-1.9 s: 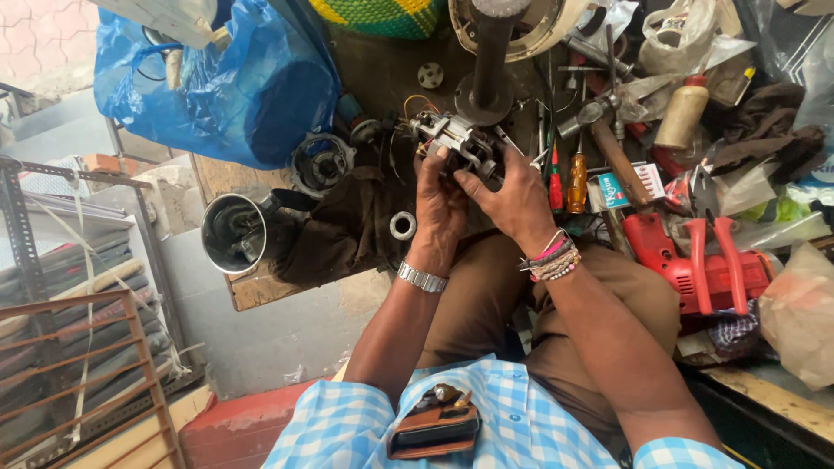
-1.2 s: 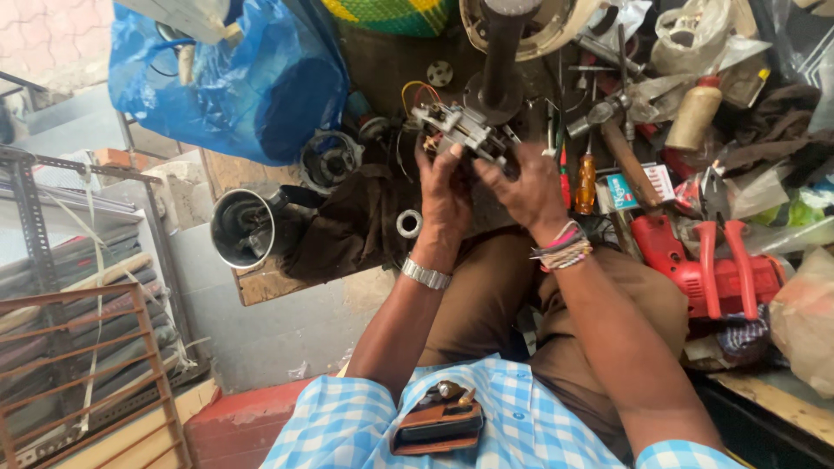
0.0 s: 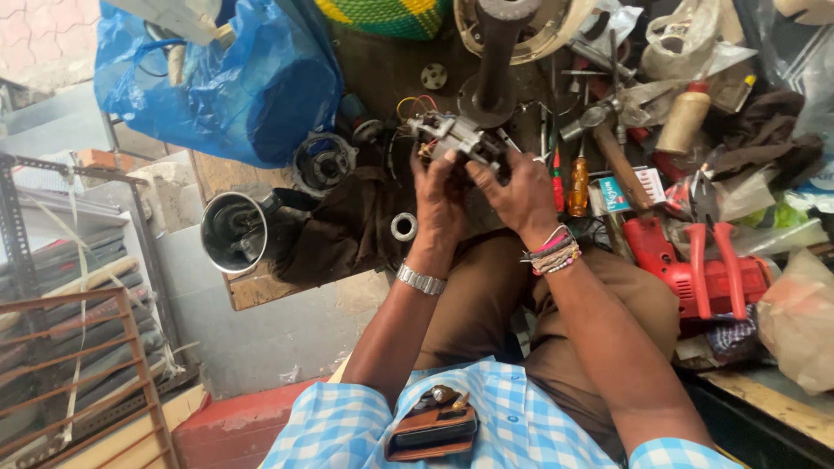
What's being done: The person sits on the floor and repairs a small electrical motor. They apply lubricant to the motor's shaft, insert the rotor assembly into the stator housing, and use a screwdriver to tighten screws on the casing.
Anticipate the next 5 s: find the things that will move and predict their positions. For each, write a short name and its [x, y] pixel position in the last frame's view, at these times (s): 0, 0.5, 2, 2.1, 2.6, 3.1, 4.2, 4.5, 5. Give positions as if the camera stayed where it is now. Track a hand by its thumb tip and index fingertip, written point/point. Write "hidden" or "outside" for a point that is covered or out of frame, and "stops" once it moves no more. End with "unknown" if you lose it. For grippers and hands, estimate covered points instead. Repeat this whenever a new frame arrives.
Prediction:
small electric motor with wires: [456, 141] [405, 147] [435, 166] [436, 166] [420, 162] [409, 157] [395, 157] stops
cream plastic motor housing: [521, 23] [521, 23] [521, 23] [521, 23] [521, 23] [521, 23] [521, 23] [518, 4] [549, 41]
dark metal pipe stand with round base: [495, 65] [495, 65] [495, 65] [495, 65] [495, 65] [492, 65] [366, 43] stops
steel T-handle socket wrench: [509, 141] [509, 141] [539, 125] [542, 125] [734, 121] [708, 155] stops
left hand: [447, 161]/[433, 136] [380, 148]/[407, 129] [467, 184]/[403, 144] [468, 184]/[403, 143] [450, 168]/[383, 145] [439, 167]/[373, 149] [423, 163]/[360, 153] stops
right hand: [464, 172]/[488, 155] [586, 154]/[615, 130] [542, 137]/[547, 124] [544, 135]/[553, 125] [677, 122]/[697, 100] [474, 114]/[494, 81] [545, 20]/outside [525, 28]/outside [579, 64]/[643, 10]

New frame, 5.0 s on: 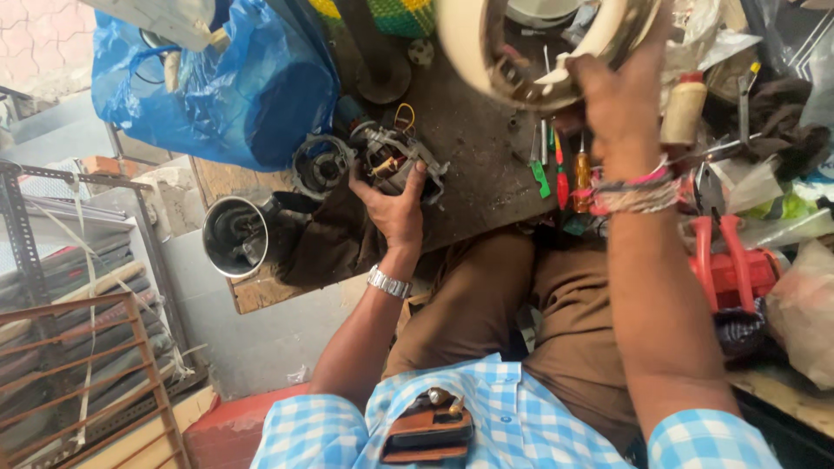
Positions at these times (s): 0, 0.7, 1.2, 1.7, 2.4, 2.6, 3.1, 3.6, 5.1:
small electric motor with wires: [392, 162] [352, 165] [410, 111] [586, 64] [585, 96] [531, 120] [516, 104] [509, 117] [453, 133]
cream plastic motor housing: [545, 39] [509, 116] [470, 155] [461, 171] [461, 171] [461, 171] [466, 156] [464, 159] [456, 157]
left hand: [421, 164]/[356, 157] [361, 170]/[310, 158] [385, 104]/[413, 81] [492, 129]/[453, 8] [407, 123]/[370, 72] [424, 148]/[398, 85] [427, 167]/[417, 153] [483, 167]/[461, 101] [411, 151]/[418, 119]
right hand: [578, 60]/[643, 2] [552, 140]/[624, 63] [503, 153]/[552, 78] [556, 121]/[672, 16] [599, 131]/[628, 59] [549, 146]/[572, 69] [519, 132]/[554, 58] [503, 140]/[539, 77] [429, 154]/[476, 105]

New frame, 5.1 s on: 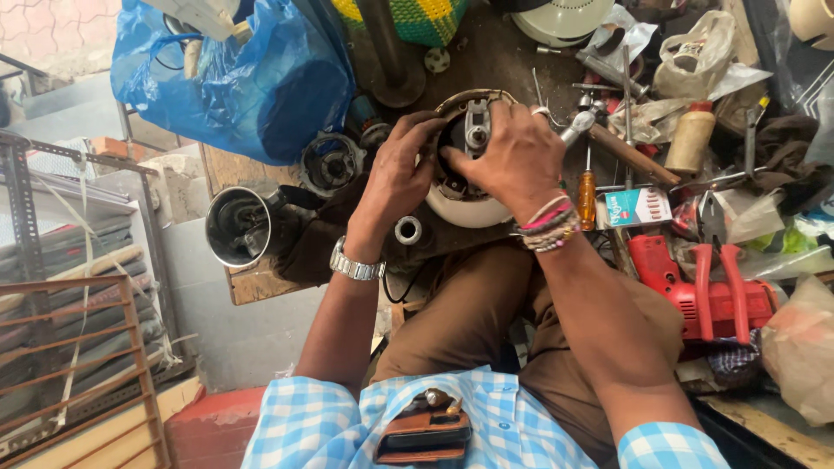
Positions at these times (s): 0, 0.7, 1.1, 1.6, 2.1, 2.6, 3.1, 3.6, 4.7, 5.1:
small electric motor with wires: [472, 137] [482, 136] [480, 126] [466, 116] [477, 123] [481, 131] [476, 138] [484, 132] [480, 122] [474, 123]
left hand: [430, 151]/[440, 119] [512, 153]/[466, 118] [502, 148]/[465, 92] [487, 139]/[436, 61] [496, 149]/[454, 66] [509, 166]/[430, 111] [485, 170]/[465, 98] [480, 164]/[479, 96] [479, 149]/[472, 99] [480, 149]/[470, 99]
right hand: [446, 155]/[496, 111] [546, 145]/[568, 124] [519, 127]/[528, 93] [505, 138]/[509, 125] [515, 154]/[515, 130] [523, 136]/[538, 96] [521, 162]/[531, 154] [514, 166]/[540, 105] [517, 132]/[528, 108] [517, 127]/[528, 111]

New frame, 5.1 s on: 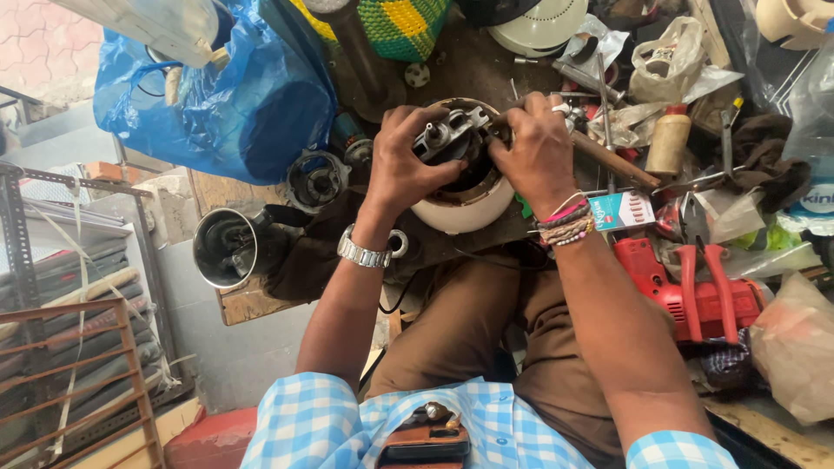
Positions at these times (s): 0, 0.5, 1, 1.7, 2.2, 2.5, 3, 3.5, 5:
small electric motor with wires: [451, 138] [451, 137] [455, 139] [459, 125] [475, 130] [468, 120] [467, 136] [466, 133] [465, 148]
left hand: [458, 164]/[445, 115] [458, 163]/[442, 116] [460, 166]/[446, 117] [463, 150]/[453, 98] [474, 156]/[473, 103] [476, 144]/[469, 92] [467, 163]/[458, 112] [470, 158]/[455, 113] [421, 178]/[426, 155]
right hand: [495, 139]/[505, 123] [492, 141]/[512, 124] [490, 141]/[518, 121] [501, 158]/[516, 107] [503, 153]/[510, 102] [505, 150]/[515, 104] [503, 153]/[515, 105] [503, 157]/[519, 92] [463, 184]/[462, 119]

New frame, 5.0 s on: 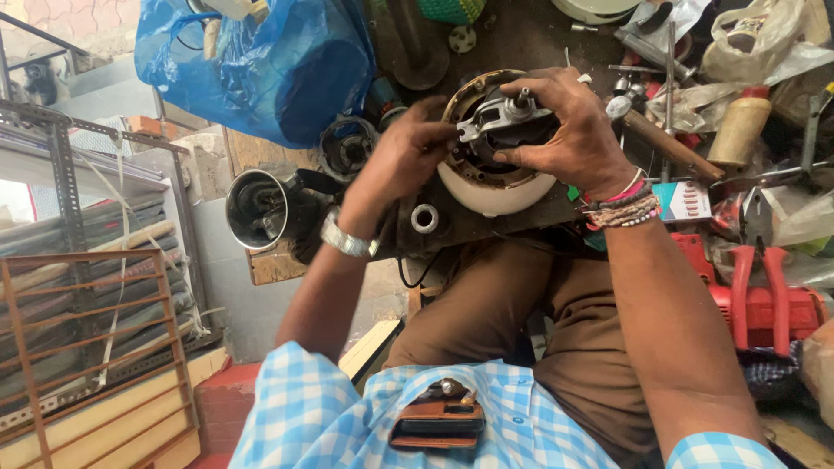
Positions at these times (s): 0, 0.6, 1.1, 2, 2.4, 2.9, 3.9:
left hand: [454, 153]/[461, 128] [447, 158]/[461, 147] [454, 159]/[469, 144] [457, 160]/[471, 145] [453, 164]/[465, 156] [452, 148]/[471, 126] [513, 160]/[492, 95]
right hand: [498, 162]/[506, 90] [499, 158]/[506, 90] [498, 156]/[507, 87] [498, 160]/[505, 91] [497, 155]/[509, 84] [498, 155]/[511, 87] [582, 114]/[585, 97]

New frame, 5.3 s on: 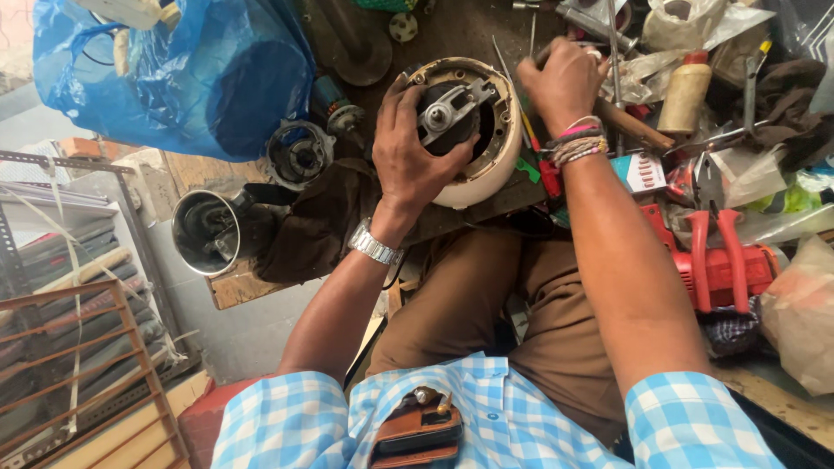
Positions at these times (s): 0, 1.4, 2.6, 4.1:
small green and silver screwdriver: hidden [509, 115] [504, 141] [552, 113]
right hand: [526, 61]/[548, 60] [501, 157]/[502, 123] [496, 139]/[501, 126] [548, 127]/[561, 111]

